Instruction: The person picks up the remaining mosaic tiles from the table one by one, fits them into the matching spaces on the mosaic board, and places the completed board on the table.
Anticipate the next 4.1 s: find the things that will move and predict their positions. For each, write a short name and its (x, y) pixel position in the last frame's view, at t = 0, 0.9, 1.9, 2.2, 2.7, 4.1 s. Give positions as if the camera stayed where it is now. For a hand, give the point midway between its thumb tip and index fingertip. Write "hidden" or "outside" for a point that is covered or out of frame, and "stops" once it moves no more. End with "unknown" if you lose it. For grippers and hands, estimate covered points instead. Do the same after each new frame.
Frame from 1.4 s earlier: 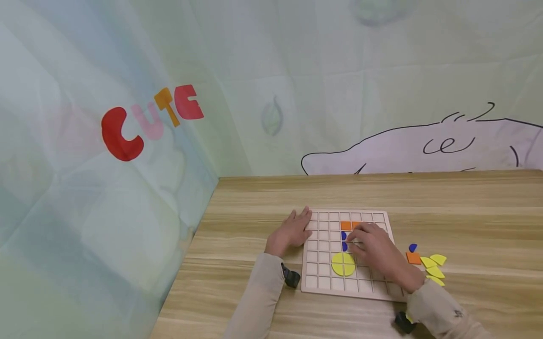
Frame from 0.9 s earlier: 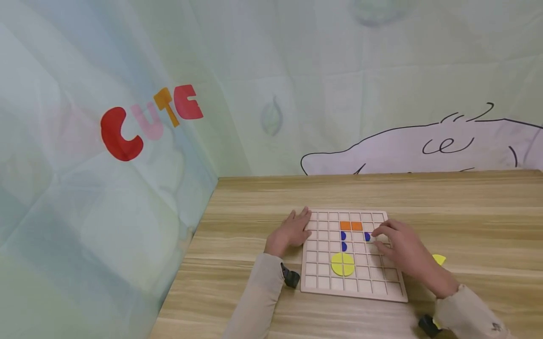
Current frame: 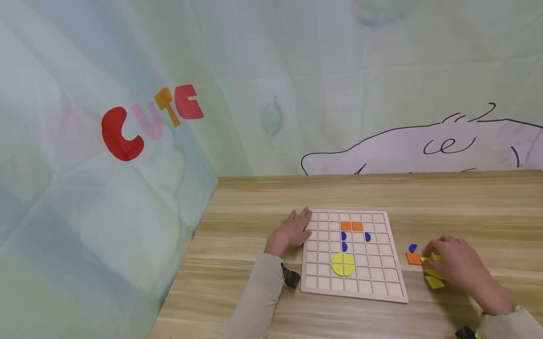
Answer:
yellow quarter-circle tile: (426, 261) (427, 261) (397, 250) (373, 253) (362, 260) (363, 260)
right hand: (411, 258) (416, 261) (389, 251) (365, 252) (350, 255) (367, 248)

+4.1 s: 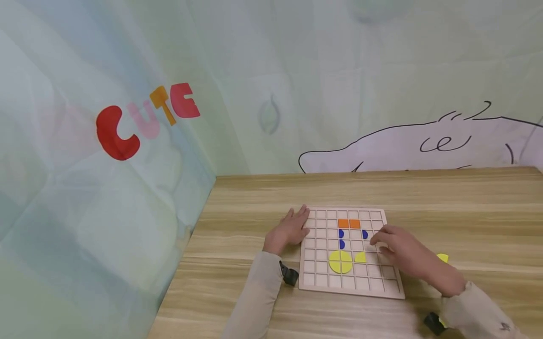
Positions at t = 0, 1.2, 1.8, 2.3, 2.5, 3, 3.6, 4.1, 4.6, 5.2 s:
yellow quarter-circle tile: (430, 279) (430, 279) (426, 277) (428, 277) (428, 277) (430, 284) (400, 251) (378, 254) (373, 256) (371, 258)
right hand: (364, 246) (417, 274) (415, 277) (418, 277) (418, 278) (415, 277) (391, 251) (369, 252) (362, 253) (361, 255)

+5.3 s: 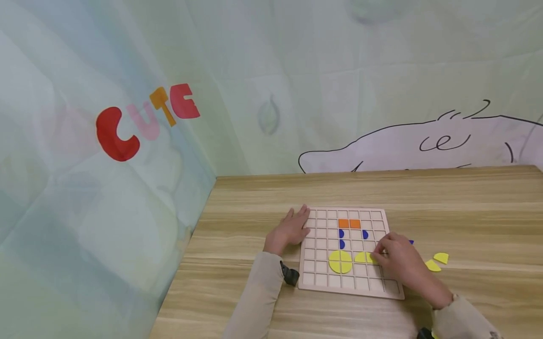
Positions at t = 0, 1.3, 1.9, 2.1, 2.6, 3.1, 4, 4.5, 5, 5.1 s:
yellow quarter-circle tile: (433, 266) (429, 265) (430, 265) (430, 265) (429, 265) (428, 264) (409, 253) (386, 254) (367, 259) (365, 260)
right hand: (361, 255) (416, 261) (417, 263) (416, 263) (416, 264) (415, 265) (395, 253) (375, 253) (357, 260) (354, 262)

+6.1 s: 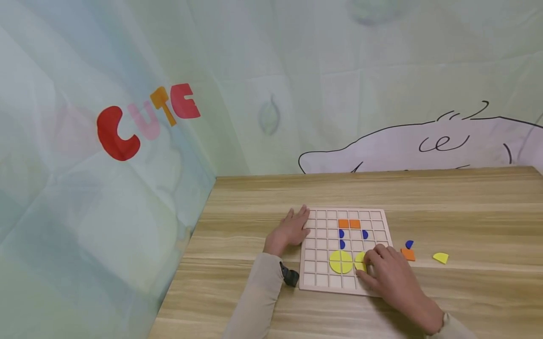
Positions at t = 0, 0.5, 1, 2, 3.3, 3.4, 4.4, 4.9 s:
yellow quarter-circle tile: (441, 257) (441, 257) (441, 257) (441, 257) (442, 257) (442, 257) (412, 251) (380, 264)
right hand: (349, 268) (350, 268) (350, 268) (425, 253) (433, 256) (432, 257) (398, 252) (373, 263)

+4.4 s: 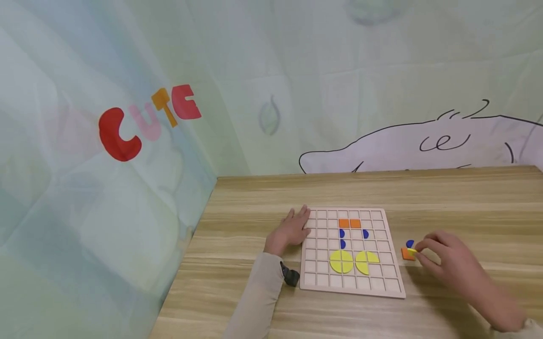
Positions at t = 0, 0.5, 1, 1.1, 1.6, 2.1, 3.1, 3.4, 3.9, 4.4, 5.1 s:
yellow quarter-circle tile: (412, 250) (380, 263) (375, 270) stops
right hand: (399, 251) (373, 263) (365, 271) (365, 271) (366, 272) (365, 269) (384, 252) (399, 242) (400, 248) stops

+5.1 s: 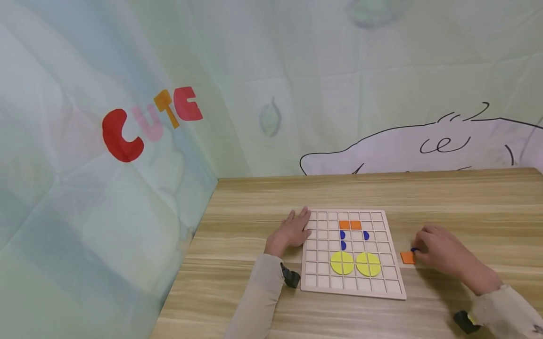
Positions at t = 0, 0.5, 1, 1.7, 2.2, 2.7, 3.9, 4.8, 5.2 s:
blue semicircle tile: (414, 250) (396, 239) (376, 241) (370, 246) stops
orange square tile: (407, 258) (407, 258) hidden hidden hidden hidden (408, 257) (403, 246) (385, 228)
right hand: (402, 251) (384, 241) (365, 243) (363, 244) (360, 246) (364, 244) (397, 258) (391, 246) (377, 229)

